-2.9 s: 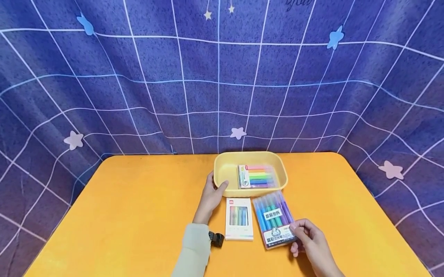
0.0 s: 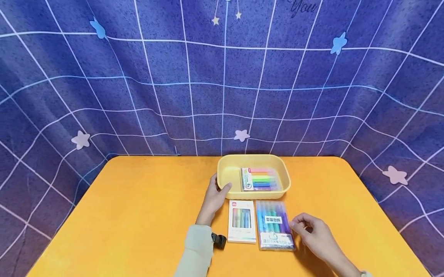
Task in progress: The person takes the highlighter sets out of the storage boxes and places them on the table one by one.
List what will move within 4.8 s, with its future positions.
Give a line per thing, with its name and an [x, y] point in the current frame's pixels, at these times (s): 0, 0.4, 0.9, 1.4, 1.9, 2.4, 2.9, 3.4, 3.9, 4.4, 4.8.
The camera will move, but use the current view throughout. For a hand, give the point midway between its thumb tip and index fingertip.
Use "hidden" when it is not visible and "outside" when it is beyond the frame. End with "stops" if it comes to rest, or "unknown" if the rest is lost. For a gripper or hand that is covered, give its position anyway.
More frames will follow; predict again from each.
right hand: [286, 224] [285, 209] [282, 192] [275, 177] [267, 171] [264, 168] [259, 165] [260, 164] [258, 168] [257, 169] [256, 172]

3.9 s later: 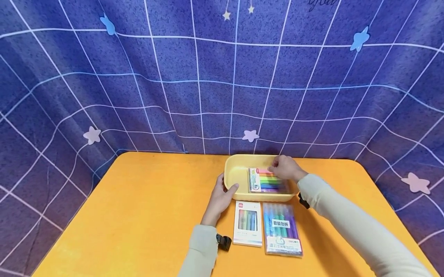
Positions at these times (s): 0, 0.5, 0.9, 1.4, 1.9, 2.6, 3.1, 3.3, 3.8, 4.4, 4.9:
right hand: [267, 169] [266, 171] [265, 173] [267, 175] [266, 175] [265, 175] [270, 177] [275, 180] [281, 183] stops

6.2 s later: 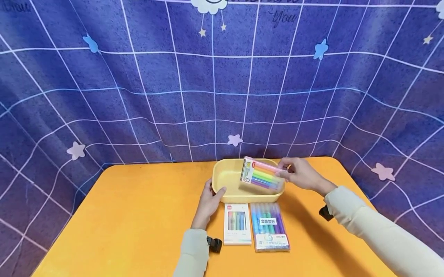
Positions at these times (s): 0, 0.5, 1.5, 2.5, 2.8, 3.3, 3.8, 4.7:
rainbow neon highlighter set in clear pack: [263, 175] [266, 171] [272, 173] [280, 182] [287, 190] [293, 198] [300, 209] [306, 221]
right hand: [272, 174] [276, 172] [284, 177] [293, 190] [301, 197] [306, 209] [311, 222] [315, 234]

